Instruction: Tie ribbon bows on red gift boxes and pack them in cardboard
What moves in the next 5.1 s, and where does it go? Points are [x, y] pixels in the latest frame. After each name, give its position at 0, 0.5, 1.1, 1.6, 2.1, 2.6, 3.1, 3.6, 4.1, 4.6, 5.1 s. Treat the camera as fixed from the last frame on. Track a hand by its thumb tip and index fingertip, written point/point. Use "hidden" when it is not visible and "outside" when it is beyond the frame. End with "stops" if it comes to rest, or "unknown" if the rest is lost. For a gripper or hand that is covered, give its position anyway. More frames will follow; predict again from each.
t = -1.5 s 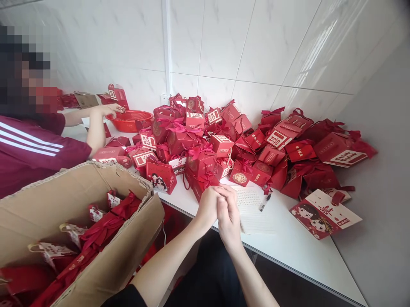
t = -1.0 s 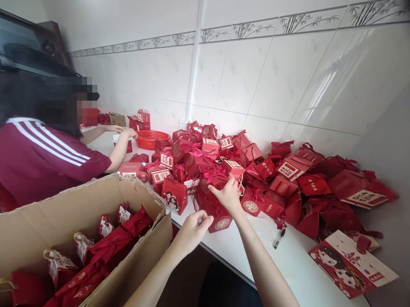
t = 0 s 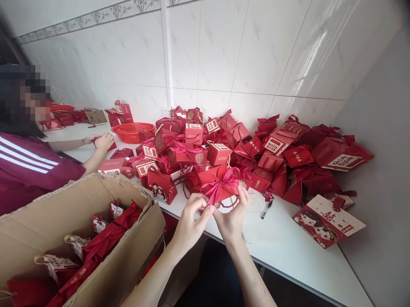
red gift box with ribbon bow and cord handle: [218, 185] [238, 220] [243, 222] [243, 224] [243, 227] [242, 227] [246, 231] stops
left hand: [212, 207]/[211, 216] [239, 232]/[233, 239] [243, 215]/[243, 218] [242, 218]/[242, 220] [243, 219]/[242, 221] [243, 220]/[242, 220] [246, 222]/[245, 223] stops
right hand: [214, 200]/[239, 186] [236, 231]/[258, 217] [241, 236]/[234, 233] [235, 240]/[231, 241] [268, 226]/[259, 233] [255, 212]/[260, 232] [265, 228]/[271, 247] [273, 243]/[276, 264] [245, 251]/[237, 268] [239, 243]/[241, 262] [236, 250]/[238, 269]

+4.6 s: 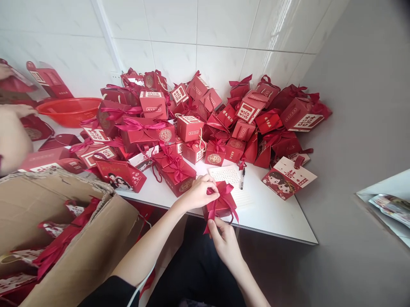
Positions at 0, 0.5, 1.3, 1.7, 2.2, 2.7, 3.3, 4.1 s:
red gift box with ribbon bow and cord handle: [220, 200] [220, 201] [219, 200] [218, 200] [217, 199] [217, 200] [216, 202] [204, 198]
left hand: [219, 195]/[217, 197] [218, 195]/[217, 197] [219, 195]/[217, 196] [219, 194]/[217, 193] [208, 189]/[202, 196] [202, 188]/[201, 197] [200, 185]/[197, 192] [205, 277]/[178, 203]
right hand: [209, 219]/[213, 236] [207, 227]/[209, 243] [234, 215]/[234, 230] [250, 208]/[241, 220] [224, 183]/[230, 193] [230, 189]/[233, 200] [241, 202]/[239, 187] [202, 226]/[234, 174]

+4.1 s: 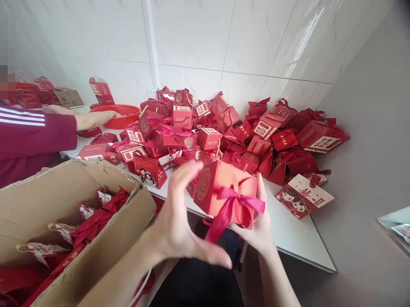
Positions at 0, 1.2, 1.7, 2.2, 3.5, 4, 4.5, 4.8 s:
red gift box with ribbon bow and cord handle: [227, 192] [24, 217] [63, 274] hidden hidden hidden hidden hidden
black and clear pen: [257, 187] [257, 187] [257, 187] [257, 187] [260, 191] [257, 191] [257, 191] [268, 184]
left hand: [231, 246]/[214, 186] outside [65, 289]/[35, 273] [103, 213]/[106, 201] [240, 178]/[240, 179] stops

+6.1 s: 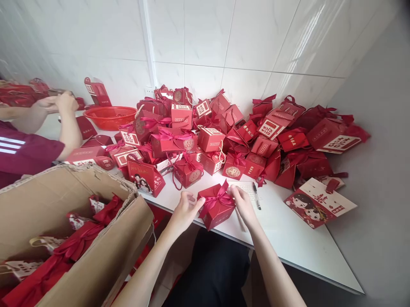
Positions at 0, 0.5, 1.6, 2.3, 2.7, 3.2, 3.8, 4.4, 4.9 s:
red gift box with ribbon bow: [217, 206] [215, 207] [208, 208] [209, 208] [209, 209] [208, 206] [209, 206] [210, 206] [203, 215]
left hand: [202, 198]/[196, 198] [205, 210]/[204, 217] [208, 190]/[215, 193] [211, 205]/[213, 202] [211, 192]/[208, 196] [189, 185]/[191, 190] [194, 192]/[195, 197] [168, 205]/[163, 215] [208, 140]/[213, 149]
right hand: [231, 185]/[228, 195] [223, 186]/[227, 194] [226, 196]/[227, 206] [228, 200]/[229, 209] [226, 208]/[226, 216] [244, 204]/[240, 215] [226, 200]/[228, 213] [265, 185]/[267, 193] [241, 132]/[251, 149]

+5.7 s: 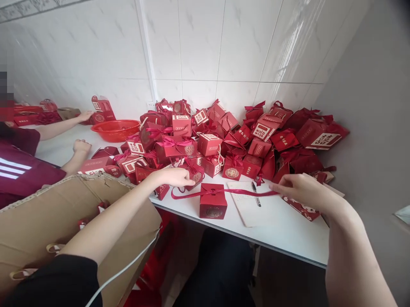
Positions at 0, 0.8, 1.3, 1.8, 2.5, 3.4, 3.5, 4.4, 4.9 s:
red gift box with ribbon bow: [213, 201] [212, 202] [210, 203] [208, 206] [206, 207] [206, 208] [206, 208] [210, 202] [203, 205]
left hand: [197, 185]/[186, 186] [201, 195]/[197, 200] [201, 194]/[194, 200] [200, 195]/[199, 198] [203, 187]/[204, 188] [206, 191]/[205, 190] [207, 193]/[206, 192] [210, 194]/[208, 196] [203, 198]/[206, 197]
right hand: [268, 183]/[285, 190] [223, 195]/[228, 200] [219, 191]/[218, 196] [208, 191]/[203, 192] [204, 194]/[205, 195] [211, 191]/[212, 191] [211, 192]/[211, 191] [191, 215]/[184, 215] [197, 197]/[195, 198]

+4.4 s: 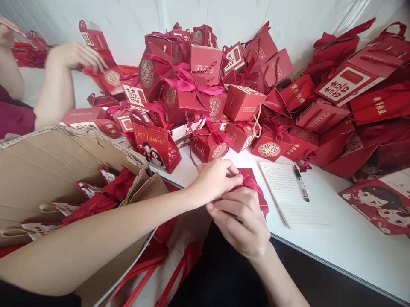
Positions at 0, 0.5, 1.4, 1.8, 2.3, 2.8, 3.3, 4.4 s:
red gift box with ribbon bow: [249, 193] [233, 194] [230, 204] [232, 204] stops
left hand: [244, 178]/[239, 180] [232, 182]/[237, 181] [245, 177]/[237, 180] [243, 173]/[236, 178] [243, 171]/[235, 176] [243, 169]/[236, 176] [241, 167]/[234, 173] [232, 179]/[217, 188]
right hand: [216, 209]/[206, 213] [228, 182]/[224, 184] [248, 180]/[248, 181] [238, 183]/[239, 186] [240, 182]/[239, 185] [246, 182]/[250, 175] [243, 187]/[239, 189] [248, 186]/[260, 213]

